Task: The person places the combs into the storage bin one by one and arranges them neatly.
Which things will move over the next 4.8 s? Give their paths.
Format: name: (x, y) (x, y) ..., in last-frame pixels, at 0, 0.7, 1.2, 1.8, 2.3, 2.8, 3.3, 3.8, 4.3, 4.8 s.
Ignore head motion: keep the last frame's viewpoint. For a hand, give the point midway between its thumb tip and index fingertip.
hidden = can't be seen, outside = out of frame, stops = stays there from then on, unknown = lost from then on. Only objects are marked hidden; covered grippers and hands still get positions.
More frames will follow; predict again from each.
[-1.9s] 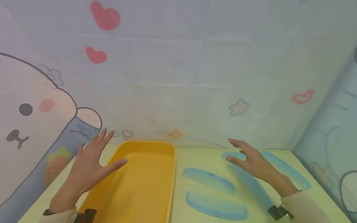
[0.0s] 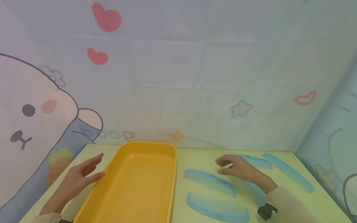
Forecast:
translucent blue comb: (210, 181) (210, 181) (210, 181) (210, 181) (210, 182) (210, 174) (199, 162) (182, 161) (163, 168) (147, 182)
left hand: (108, 159) (113, 164) stops
right hand: (213, 162) (210, 168) (208, 174) (207, 175) (207, 175) (207, 164) (198, 155) (183, 156) (165, 161) (151, 173)

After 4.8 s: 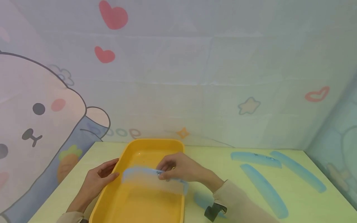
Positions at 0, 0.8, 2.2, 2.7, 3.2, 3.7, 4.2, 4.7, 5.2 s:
translucent blue comb: (155, 180) (144, 198) (143, 217) stops
right hand: (158, 171) (148, 189) (148, 206) (149, 207) (149, 194) (169, 182) (191, 181) (206, 183) (217, 193)

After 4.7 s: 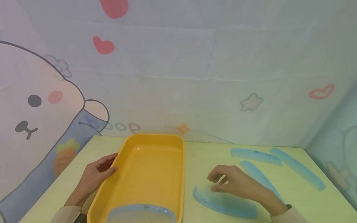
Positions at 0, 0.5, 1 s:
right hand: (206, 180) (217, 190) (221, 198)

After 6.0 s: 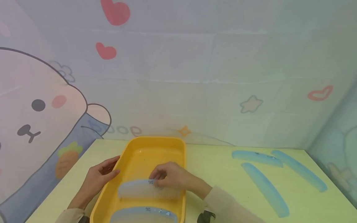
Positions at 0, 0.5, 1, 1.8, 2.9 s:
translucent blue comb: (150, 190) (149, 194) (149, 196) stops
right hand: (152, 179) (152, 183) (153, 186) (154, 185) (198, 163)

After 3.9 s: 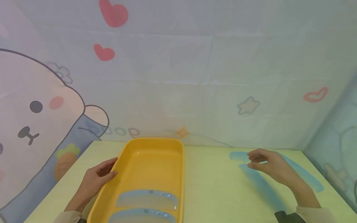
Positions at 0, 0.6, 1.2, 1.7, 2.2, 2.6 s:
right hand: (241, 157) (251, 166) (253, 173) (254, 177) (254, 175) (253, 170)

